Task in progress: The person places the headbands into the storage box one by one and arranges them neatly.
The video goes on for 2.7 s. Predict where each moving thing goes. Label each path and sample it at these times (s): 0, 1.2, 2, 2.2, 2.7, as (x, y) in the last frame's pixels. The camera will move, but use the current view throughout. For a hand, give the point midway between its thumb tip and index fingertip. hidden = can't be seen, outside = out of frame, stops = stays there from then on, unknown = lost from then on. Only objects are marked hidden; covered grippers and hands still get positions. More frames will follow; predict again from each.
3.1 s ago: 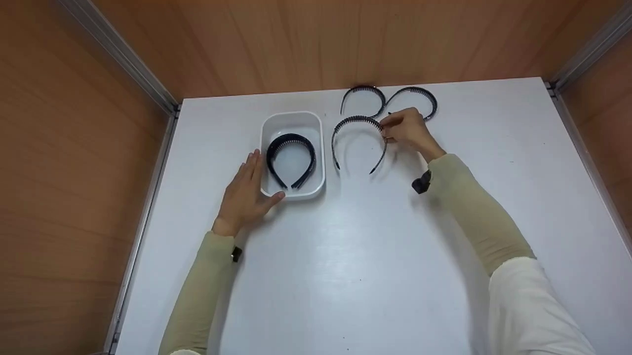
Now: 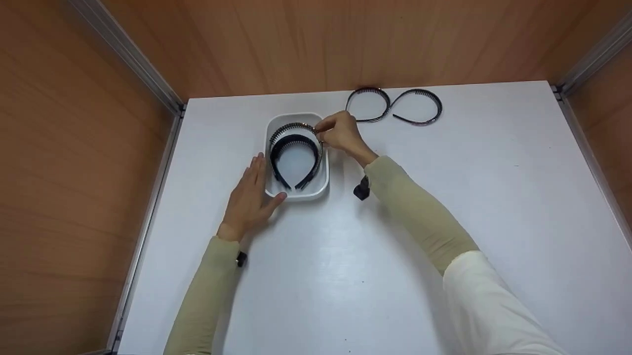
black toothed headband: (295, 146) (295, 151) (296, 154) (298, 159) (298, 159)

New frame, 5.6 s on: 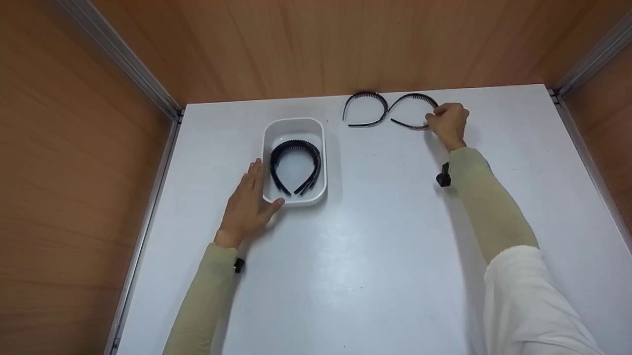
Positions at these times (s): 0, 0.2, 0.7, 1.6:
right hand: (427, 114) (430, 115) (433, 120) (436, 123)

